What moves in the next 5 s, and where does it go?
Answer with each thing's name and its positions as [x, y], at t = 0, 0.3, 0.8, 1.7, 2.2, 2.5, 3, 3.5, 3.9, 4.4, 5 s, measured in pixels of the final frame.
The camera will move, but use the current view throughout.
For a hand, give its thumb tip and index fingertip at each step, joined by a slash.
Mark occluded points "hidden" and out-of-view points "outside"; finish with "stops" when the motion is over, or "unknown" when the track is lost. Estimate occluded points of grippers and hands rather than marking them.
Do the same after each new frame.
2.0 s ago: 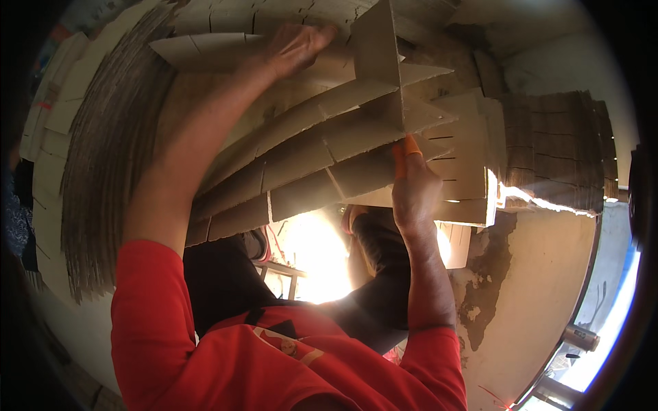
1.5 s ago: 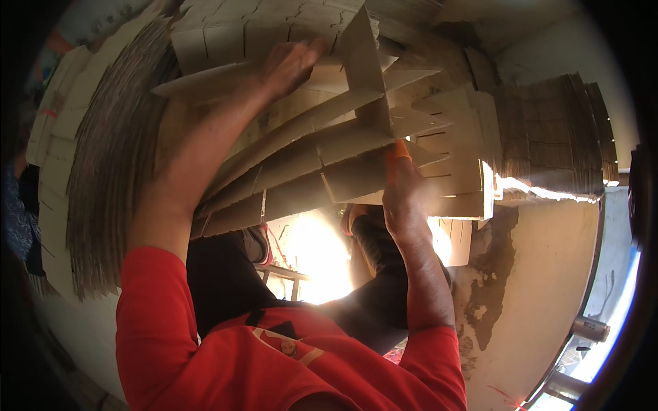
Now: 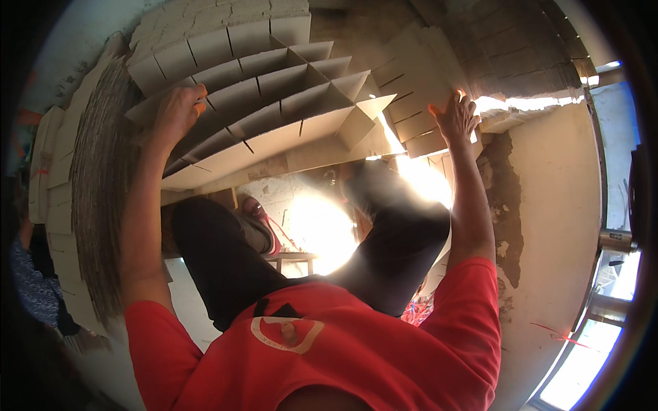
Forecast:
cardboard divider grid: [265, 106] [265, 107] [240, 117] [224, 119] [220, 119] [222, 117] [239, 117] [248, 112] [252, 111] [258, 110] [258, 110]
long slotted cardboard strip: [234, 70] [233, 72] [214, 80] [205, 82] [199, 83] [200, 83] [201, 74] [224, 72] [234, 71] [225, 75] [225, 75]
short slotted cardboard sheet: [419, 87] [422, 85] [376, 41] [303, 63] [287, 74] [272, 79] [268, 79] [262, 79] [282, 97] [290, 110] [290, 110]
short slotted cardboard sheet: hidden hidden hidden hidden hidden [404, 92] [404, 92] [404, 92] [404, 92] [420, 95] [446, 48]
left hand: [200, 105]/[200, 96] [191, 108]/[187, 89] [243, 160]/[237, 143] [245, 150]/[244, 141] [244, 149]/[245, 143] [246, 147]/[246, 139] [225, 101]/[221, 93] [212, 72]/[211, 64] [214, 72]/[210, 65] [186, 132]/[180, 110] [192, 162]/[184, 144]
right hand: [435, 106]/[457, 94] [440, 96]/[458, 90] [430, 57]/[437, 31] [348, 68]/[356, 27] [328, 71]/[326, 37] [306, 93]/[303, 65] [307, 101]/[302, 66] [310, 101]/[292, 65] [313, 106]/[305, 91] [441, 115]/[459, 101] [465, 68]/[476, 73]

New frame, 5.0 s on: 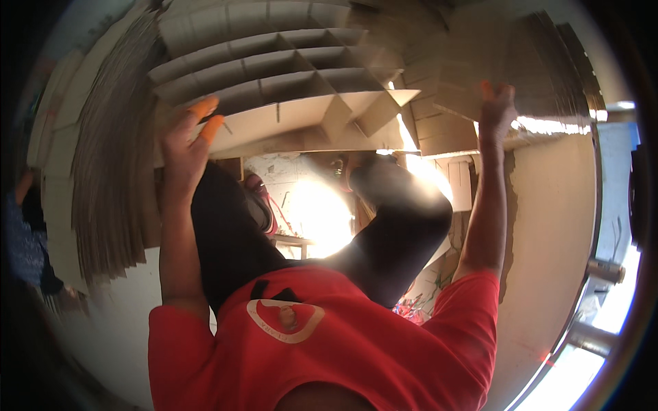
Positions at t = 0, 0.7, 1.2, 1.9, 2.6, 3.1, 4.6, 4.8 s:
cardboard divider grid: [283, 87] [240, 85] [236, 81] [275, 75] [286, 84] [286, 84] [207, 93] [205, 94]
long slotted cardboard strip: [257, 45] [219, 54] [209, 52] [253, 44] [258, 45] [258, 45] [180, 67] [180, 68]
short slotted cardboard sheet: [324, 87] [332, 127] [330, 123] [318, 72] [328, 88] [328, 88] [336, 118] [336, 116]
short slotted cardboard sheet: [473, 62] [276, 55] [257, 65] [252, 78] [276, 100] [276, 100] [282, 136] [282, 132]
short slotted cardboard sheet: hidden hidden hidden [430, 93] [441, 101] [478, 59] [180, 86] [178, 91]
left hand: [217, 119]/[214, 100] [246, 119]/[248, 111] [247, 114]/[250, 108] [245, 112]/[250, 104] [226, 121]/[222, 102] [215, 123]/[211, 106] [215, 126]/[213, 119] [217, 125]/[213, 118]
right hand: [487, 83]/[495, 89] [327, 41]/[330, 7] [295, 50]/[290, 21] [284, 115]/[264, 72] [456, 119]/[472, 106] [487, 74]/[500, 79] [235, 42]/[219, 12] [227, 53]/[210, 30]

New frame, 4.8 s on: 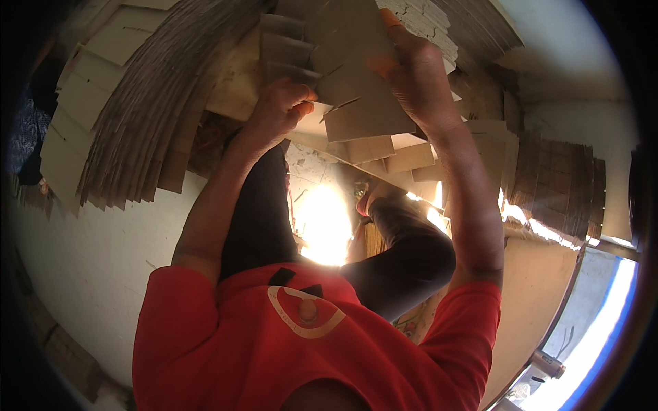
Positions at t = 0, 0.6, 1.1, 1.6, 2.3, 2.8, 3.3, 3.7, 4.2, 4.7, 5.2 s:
cardboard divider grid: [298, 67] [408, 102] [371, 97] [363, 97] [386, 79] hidden hidden hidden hidden hidden hidden
long slotted cardboard strip: [288, 28] [286, 25] [347, 45] [341, 47] hidden hidden hidden hidden hidden hidden hidden
short slotted cardboard sheet: [410, 156] [418, 132] [423, 113] [419, 119] hidden hidden hidden hidden hidden hidden hidden
short slotted cardboard sheet: [370, 149] [371, 145] [382, 98] [379, 104] hidden hidden hidden hidden hidden hidden hidden
short slotted cardboard sheet: [355, 72] [327, 69] [326, 71] [335, 103] hidden hidden hidden hidden hidden hidden hidden
bundle of slotted cardboard sheets: hidden hidden hidden hidden hidden [440, 244] [440, 244] [436, 238] [434, 235] [435, 242] [441, 260]
left hand: [310, 107]/[311, 99] [314, 106]/[317, 97] [312, 105]/[318, 95] [320, 110]/[341, 70] [362, 67]/[365, 61] [122, 45]/[118, 31] [230, 61]/[236, 32] [285, 113]/[295, 93] [420, 208]/[420, 197] [403, 218]/[409, 215] [407, 245]/[410, 237]
right hand: [381, 60]/[377, 27] [342, 67]/[345, 48] [344, 122]/[339, 91] [426, 74]/[454, 62] [426, 123]/[436, 115] [462, 268]/[473, 268] [429, 274]/[419, 277] [418, 250]/[413, 261] [421, 248]/[417, 248] [421, 262]/[419, 257] [423, 284]/[418, 277]

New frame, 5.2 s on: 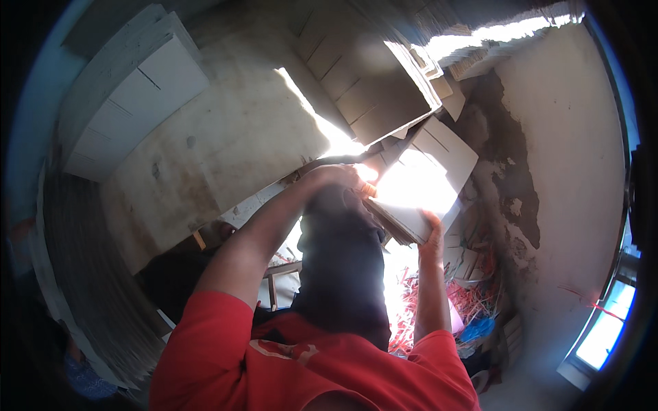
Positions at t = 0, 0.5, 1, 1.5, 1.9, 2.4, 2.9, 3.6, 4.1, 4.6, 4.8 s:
bundle of slotted cardboard sheets: [413, 193] [530, 155] [307, 68] [322, 89] [322, 89] [322, 89] [322, 89] hidden hidden hidden hidden
bundle of slotted cardboard sheets: hidden [375, 186] [375, 186] [375, 186] [375, 175] [370, 173] [447, 208] [305, 70] [215, 153] stops
short slotted cardboard sheet: hidden hidden hidden hidden hidden hidden hidden hidden [204, 78] [148, 70] [154, 23]
left hand: [371, 201]/[376, 182] [321, 182]/[327, 163] [215, 237]/[216, 218] [228, 232]/[233, 220] [307, 176]/[310, 168] [302, 187]/[301, 179] [275, 213]/[275, 196] [218, 234]/[219, 220] [186, 185]/[190, 168] [139, 98]/[136, 91] [129, 85]/[119, 76]
right hand: [434, 217]/[425, 210] [515, 238]/[534, 200] [354, 96]/[383, 38] [418, 187]/[429, 199] [386, 191]/[388, 193] [392, 191]/[396, 192] [451, 226]/[452, 220] [331, 65]/[349, 39] [219, 69]/[232, 43] [184, 99]/[197, 35] [189, 61]/outside

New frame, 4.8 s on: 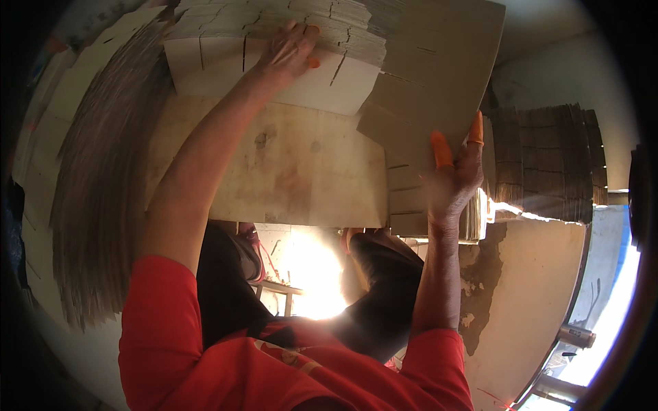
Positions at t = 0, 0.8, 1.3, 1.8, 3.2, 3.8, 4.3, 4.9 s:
short slotted cardboard sheet: [432, 77] [415, 90] [423, 101] [413, 104] [405, 69] [413, 77] [398, 93] [388, 75]
long slotted cardboard strip: [262, 70] [253, 101] [260, 108] [266, 120] [313, 175] [318, 188] [323, 186] [319, 197]
long slotted cardboard strip: hidden [270, 59] [270, 59] [270, 59] [252, 59] [259, 87] [275, 108] [310, 148]
long slotted cardboard strip: hidden hidden hidden hidden hidden [270, 58] [270, 58] [255, 56]
left hand: [311, 52]/[314, 36] [317, 91]/[320, 93] [324, 108]/[330, 108] [335, 121]/[342, 121] [302, 59]/[310, 52] [321, 80]/[328, 81] [353, 114]/[360, 115] [304, 53]/[310, 32]
right hand: [436, 138]/[472, 116] [421, 139]/[462, 112] [429, 149]/[469, 123] [415, 152]/[455, 122] [402, 159]/[436, 126] [408, 175]/[443, 139] [400, 177]/[422, 136] [396, 178]/[419, 138]

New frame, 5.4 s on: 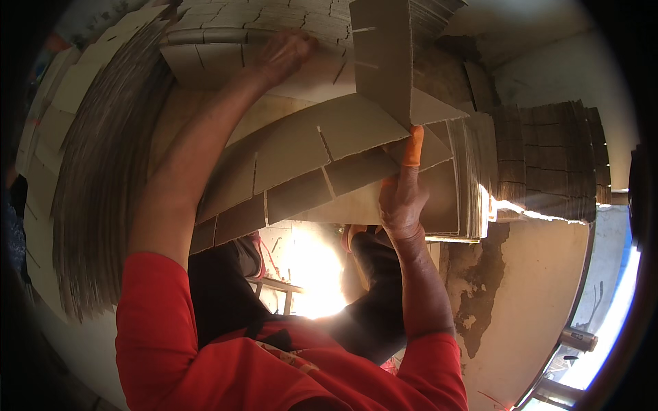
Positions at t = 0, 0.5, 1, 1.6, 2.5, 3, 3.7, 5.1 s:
short slotted cardboard sheet: [383, 67] [388, 71] [390, 72] [391, 75] [399, 84] [384, 79] [383, 83] [367, 127]
long slotted cardboard strip: [311, 190] [314, 192] [314, 192] [316, 190] [316, 187] [317, 190] [315, 200] [302, 212]
long slotted cardboard strip: [303, 144] [308, 146] [308, 144] [309, 147] [315, 150] [315, 154] [313, 166] [305, 189]
long slotted cardboard strip: [250, 60] [253, 60] [255, 58] [255, 73] [310, 114] [317, 119] [317, 129] [303, 169]
long slotted cardboard strip: hidden hidden hidden [246, 52] [246, 52] [252, 56] [251, 73] [245, 111]
left hand: [297, 55]/[304, 50] [301, 58]/[310, 53] [311, 54]/[324, 46] [320, 61]/[326, 59] [358, 87]/[348, 66] [313, 52]/[326, 39] [316, 54]/[327, 50] [304, 98]/[303, 92]
right hand: [398, 169]/[421, 128] [399, 168]/[424, 131] [401, 168]/[426, 129] [399, 169]/[425, 129] [400, 181]/[420, 142] [396, 179]/[415, 140] [395, 185]/[415, 147] [384, 206]/[401, 166]

